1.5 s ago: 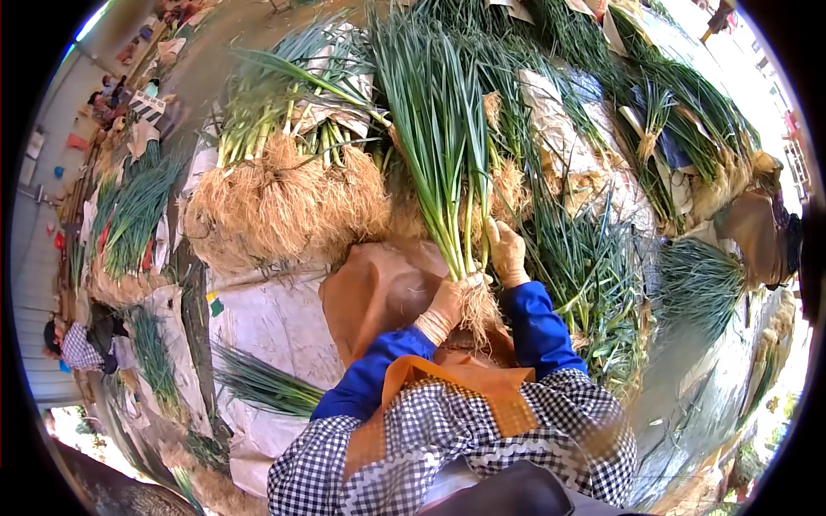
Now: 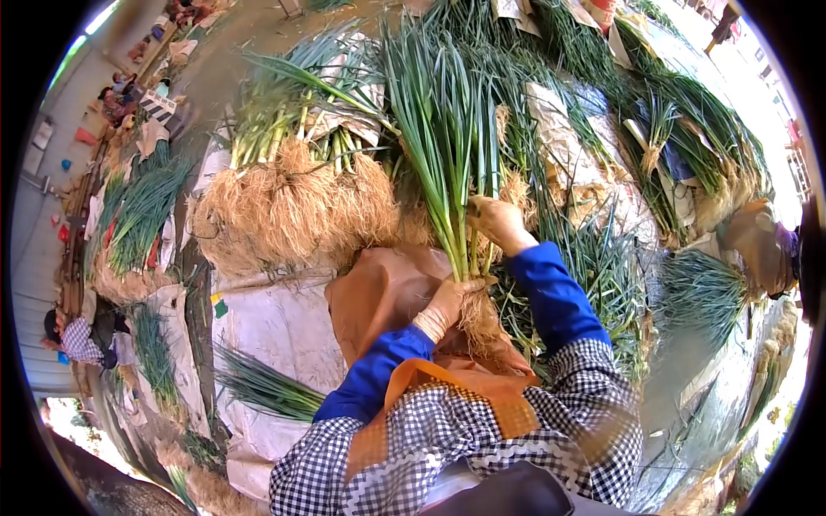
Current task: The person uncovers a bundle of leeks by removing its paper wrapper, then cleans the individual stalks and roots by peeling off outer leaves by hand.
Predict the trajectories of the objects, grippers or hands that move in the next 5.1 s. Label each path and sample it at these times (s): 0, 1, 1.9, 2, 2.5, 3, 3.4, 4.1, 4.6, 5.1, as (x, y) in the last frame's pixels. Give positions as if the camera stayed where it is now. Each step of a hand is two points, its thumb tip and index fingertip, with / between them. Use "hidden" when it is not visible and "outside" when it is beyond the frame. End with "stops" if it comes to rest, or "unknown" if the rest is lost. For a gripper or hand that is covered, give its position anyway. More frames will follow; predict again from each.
large bunch of leeks: (449, 174) (355, 118) (436, 198) (438, 197) (437, 203) (437, 200) (440, 206) (441, 206) (437, 205) (443, 198)
left hand: (481, 280)/(484, 269) (412, 218)/(421, 189) (495, 293)/(498, 283) (496, 295)/(499, 284) (487, 289)/(489, 282) (470, 297)/(482, 288) (486, 304)/(494, 297) (480, 300)/(487, 291) (472, 297)/(485, 291) (463, 292)/(484, 281)
right hand: (473, 212)/(479, 200) (526, 185)/(537, 184) (585, 284)/(592, 294) (557, 270)/(562, 277) (533, 270)/(527, 284) (504, 232)/(493, 237) (508, 237)/(499, 245) (500, 257)/(494, 261) (492, 265)/(484, 260) (547, 302)/(555, 298)

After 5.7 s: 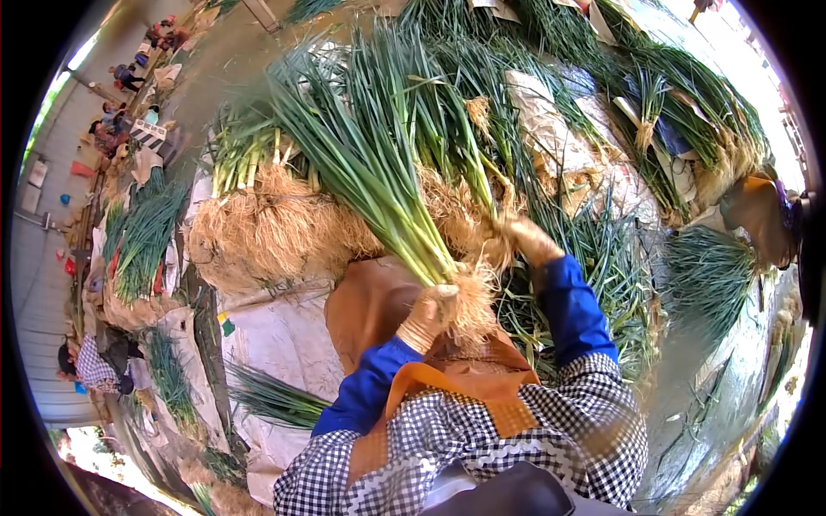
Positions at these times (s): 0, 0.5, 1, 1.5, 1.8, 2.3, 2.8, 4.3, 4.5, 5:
large bunch of leeks: (387, 200) (415, 202) (420, 207) (415, 203) (416, 208) (419, 212) (425, 212) (426, 209) (423, 211) (419, 215)
left hand: (453, 290)/(463, 268) (471, 292)/(476, 285) (457, 304)/(471, 296) (457, 298)/(469, 286) (450, 297)/(463, 283) (467, 298)/(474, 284) (456, 301)/(471, 299) (453, 292)/(471, 285) (455, 296)/(472, 288) (443, 307)/(462, 303)
right hand: (496, 223)/(483, 224) (504, 277)/(501, 281) (479, 239)/(470, 237) (484, 260)/(484, 266) (528, 300)/(539, 292) (483, 279)/(485, 280) (505, 284)/(503, 287) (525, 310)/(530, 291) (495, 270)/(488, 259) (567, 283)/(576, 282)

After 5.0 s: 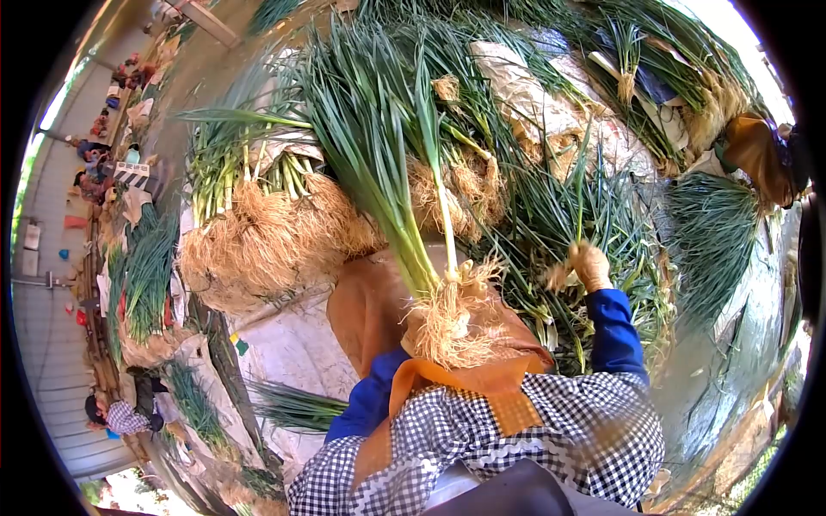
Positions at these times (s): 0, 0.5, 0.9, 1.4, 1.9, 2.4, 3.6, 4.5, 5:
large bunch of leeks: (398, 206) (369, 198) (423, 203) (427, 202) (428, 200) (422, 202) (428, 200) (419, 205) (427, 211)
left hand: (438, 296)/(457, 289) (431, 295)/(445, 280) (485, 297)/(502, 285) (464, 295)/(479, 282) (463, 291)/(479, 278) (458, 289)/(473, 279) (458, 283)/(479, 264) (460, 286)/(478, 273) (470, 294)/(483, 280)
right hand: (567, 251)/(576, 248) (470, 157)/(476, 154) (490, 253)/(492, 255) (586, 267)/(589, 271) (498, 256)/(501, 262) (510, 261)/(501, 255) (582, 248)/(584, 250) (496, 273)/(496, 277) (496, 240)/(485, 232)

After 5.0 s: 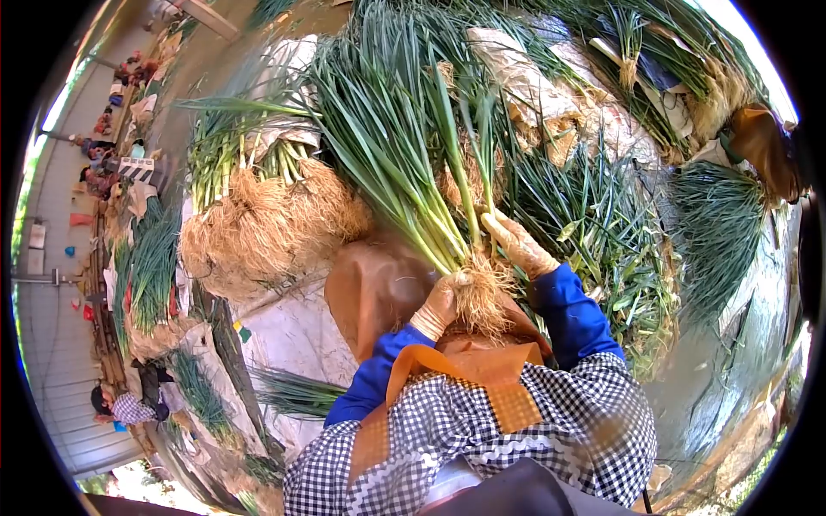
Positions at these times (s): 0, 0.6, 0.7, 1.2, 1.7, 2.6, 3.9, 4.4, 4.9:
large bunch of leeks: (419, 193) (423, 194) (424, 195) (422, 194) (432, 197) (447, 172) (341, 277) (249, 409) (298, 402)
left hand: (464, 278)/(478, 263) (467, 272)/(485, 259) (470, 272)/(487, 258) (477, 273)/(486, 265) (488, 275)/(490, 266) (461, 206)/(465, 202) (329, 345)/(360, 314) (278, 470)/(262, 457) (330, 393)/(332, 393)
right hand: (489, 221)/(478, 213) (486, 255)/(479, 231) (494, 249)/(491, 236) (482, 246)/(495, 244) (479, 240)/(481, 211) (576, 231)/(561, 200) (428, 310)/(410, 290) (287, 334)/(278, 331) (360, 241)/(343, 238)

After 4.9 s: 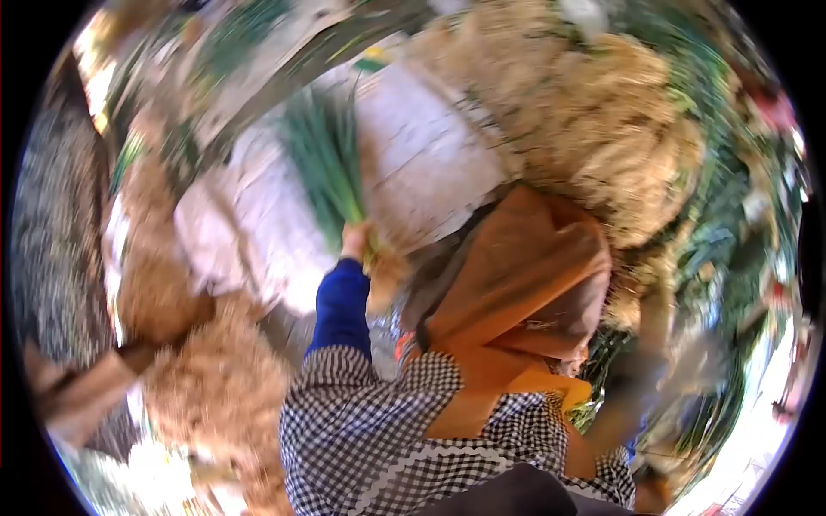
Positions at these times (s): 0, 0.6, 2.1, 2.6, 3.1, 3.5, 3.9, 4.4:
large bunch of leeks: (338, 181) (378, 182) stops
small bunch of leeks: (742, 230) (742, 230) (717, 249) (700, 231) (709, 240) (688, 264) (704, 282) (719, 274)
left hand: (371, 219)/(369, 219) (509, 209)/(506, 189) (642, 311)/(648, 318) (623, 288)/(627, 302) (635, 297)/(633, 313) (637, 274)/(640, 271) (637, 276)/(636, 283) (669, 299)/(666, 304)
right hand: (655, 284)/(653, 264) (694, 265)/(698, 266) (671, 316)/(659, 317) (620, 314)/(618, 312) (676, 274)/(663, 269) (606, 325)/(604, 326) (646, 309)/(640, 307) (667, 288)/(665, 292)

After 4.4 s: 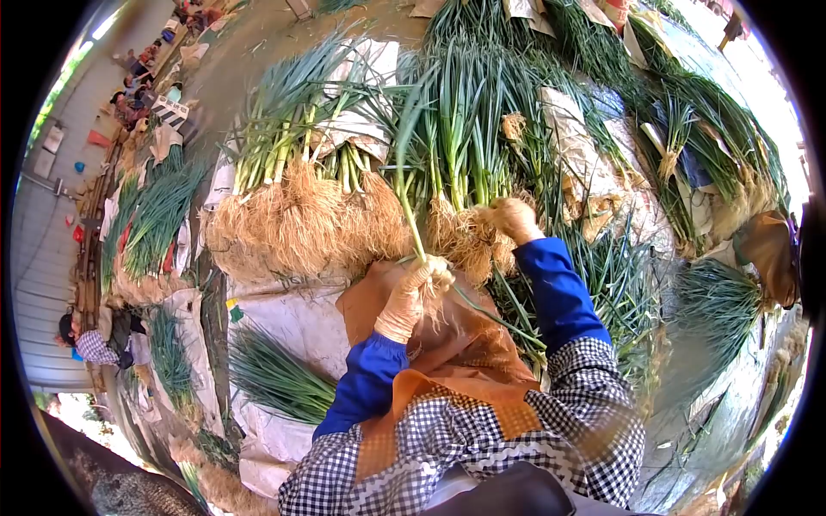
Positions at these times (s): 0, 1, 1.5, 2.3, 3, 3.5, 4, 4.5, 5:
small bunch of leeks: (405, 200) (468, 209) (472, 220) (471, 213) (472, 217) (473, 211) (472, 212) (467, 203) (462, 199)
left hand: (432, 261)/(439, 264) (477, 285)/(478, 284) (487, 296)/(489, 293) (474, 287)/(479, 281) (477, 286)/(479, 284) (475, 282)/(479, 274) (470, 280)/(478, 281) (460, 271)/(471, 270) (450, 264)/(461, 266)
right hand: (478, 212)/(491, 208) (521, 286)/(516, 300) (494, 245)/(496, 251) (485, 292)/(485, 304) (488, 265)/(497, 273) (498, 286)/(497, 289) (496, 265)/(497, 246) (519, 306)/(519, 289) (508, 317)/(509, 304)

